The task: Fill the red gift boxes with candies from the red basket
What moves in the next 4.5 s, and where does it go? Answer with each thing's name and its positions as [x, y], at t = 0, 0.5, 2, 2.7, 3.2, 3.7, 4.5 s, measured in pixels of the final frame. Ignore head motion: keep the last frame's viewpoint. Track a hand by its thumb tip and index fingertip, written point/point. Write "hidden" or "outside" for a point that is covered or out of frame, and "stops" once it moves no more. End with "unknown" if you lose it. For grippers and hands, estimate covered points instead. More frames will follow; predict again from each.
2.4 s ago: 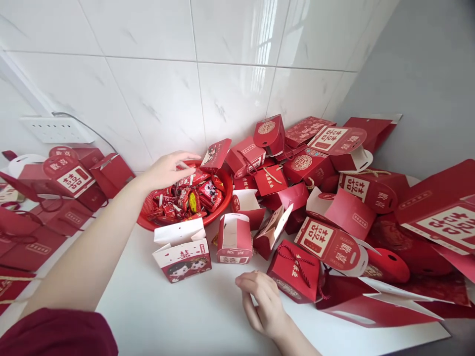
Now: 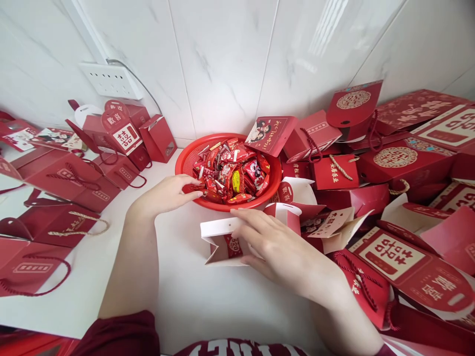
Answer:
red and white gift box with cartoon couple: [223, 243] [224, 240] [225, 237] [226, 237] [239, 237] [240, 242] [240, 242]
red and white candy packet with black character: hidden hidden hidden hidden [197, 162] [250, 191] [260, 183]
left hand: [203, 193]/[205, 185] [203, 193]/[203, 198] [207, 191]/[218, 178] [202, 186]/[216, 185] [212, 169]/[204, 170] [252, 190]/[238, 197] [258, 191]/[256, 195]
right hand: [248, 255]/[232, 238] [247, 254]/[234, 238] [246, 252]/[238, 234] [246, 251]/[238, 232] [249, 218]/[243, 210] [256, 204]/[252, 201] [261, 196]/[255, 194]

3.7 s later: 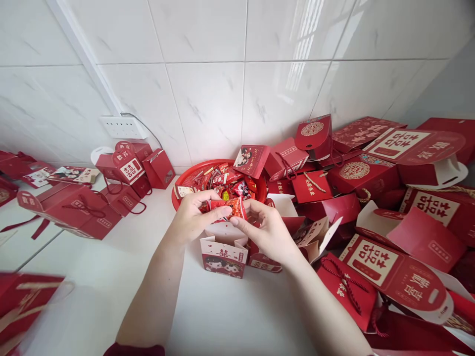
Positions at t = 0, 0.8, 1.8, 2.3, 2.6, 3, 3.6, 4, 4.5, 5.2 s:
red and white candy packet with black character: [229, 208] [236, 201] [236, 205] [257, 197] [251, 203] [226, 225] hidden hidden hidden hidden
left hand: [231, 207]/[222, 214] [233, 207]/[235, 211] [233, 217]/[228, 217] [225, 247]/[225, 244] [223, 264]/[226, 241] [224, 267]/[230, 236] [219, 264]/[221, 242] [213, 245]/[215, 245] [207, 213]/[208, 205] [206, 205]/[207, 200]
right hand: [233, 218]/[233, 216] [236, 211]/[234, 210] [238, 209]/[234, 212] [256, 204]/[252, 200] [249, 209]/[247, 202] [231, 235]/[227, 221] [233, 254]/[219, 246] [229, 251]/[220, 248] [228, 261]/[229, 259] [231, 252]/[231, 251]

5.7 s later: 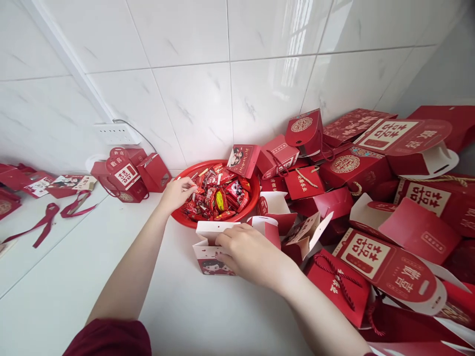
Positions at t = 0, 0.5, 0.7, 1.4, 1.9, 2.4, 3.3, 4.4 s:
red and white gift box with cartoon couple: [215, 250] [215, 253] [215, 253] [215, 253] [215, 253] [215, 253] [216, 254] [213, 268]
orange-red candy packet with gold print: hidden [220, 213] [217, 213] [214, 226] [211, 201] [222, 217] [224, 243] hidden
left hand: [198, 188]/[196, 190] [215, 214]/[213, 211] [218, 218]/[216, 214] [209, 213]/[205, 225] [213, 208]/[217, 215] [219, 228]/[215, 239] [215, 259]/[227, 251] unknown
right hand: [220, 254]/[211, 242] [219, 221]/[220, 220] [222, 219]/[218, 224] [219, 231]/[219, 248] [218, 224]/[219, 236] [218, 217]/[226, 227] [234, 239]/[220, 236] [221, 252]/[228, 251]

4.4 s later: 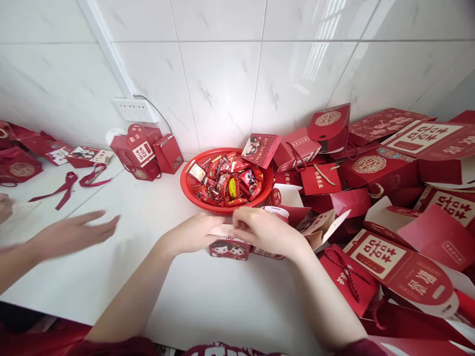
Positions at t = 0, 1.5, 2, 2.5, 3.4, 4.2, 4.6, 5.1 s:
red and white gift box with cartoon couple: [229, 243] [157, 182] [153, 168] [149, 155] stops
red and white gift box with cartoon couple: [325, 229] [325, 229] [325, 229] [325, 229] [330, 224] [261, 175] [215, 252] [217, 249]
right hand: [235, 231]/[242, 230] [236, 228]/[238, 235] [236, 215]/[238, 222] [228, 224]/[231, 227] outside [381, 304]/[366, 302] [281, 266]/[275, 265] [241, 242]/[234, 247]

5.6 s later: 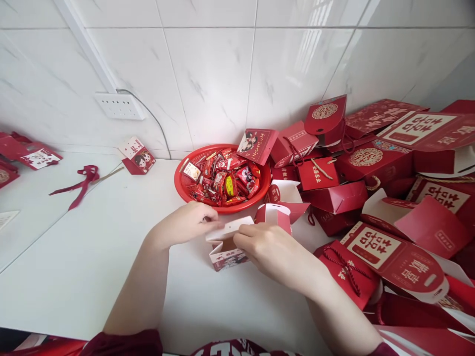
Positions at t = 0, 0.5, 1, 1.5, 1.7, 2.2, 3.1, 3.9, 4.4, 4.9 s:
red and white gift box with cartoon couple: [229, 246] [226, 241] [223, 231] [224, 228] [224, 231] [228, 235] [228, 252] [221, 240] stops
small orange-red candy: hidden hidden hidden hidden hidden [218, 197] [221, 246] stops
right hand: [247, 241]/[244, 252] [238, 230]/[234, 234] [245, 234]/[228, 227] [244, 229]/[232, 231] [247, 230]/[229, 227] [237, 231]/[222, 215] [242, 252]/[240, 221] [237, 235]/[240, 229] stops

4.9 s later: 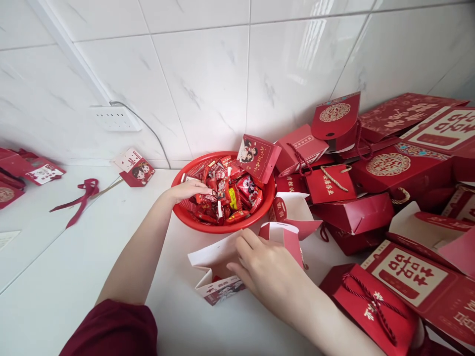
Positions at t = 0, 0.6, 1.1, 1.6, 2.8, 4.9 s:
red and white gift box with cartoon couple: [218, 271] [220, 269] [221, 278] [228, 265] [223, 263] [222, 260]
left hand: [213, 192]/[213, 197] [207, 186]/[208, 189] [228, 268]/[233, 266] [207, 235]/[211, 228] [209, 179]/[209, 183] [219, 226]/[228, 214]
right hand: [237, 263]/[239, 256] [237, 262]/[240, 250] [238, 274]/[238, 246] [239, 265]/[251, 254] [237, 252]/[244, 252] [238, 247]/[241, 249]

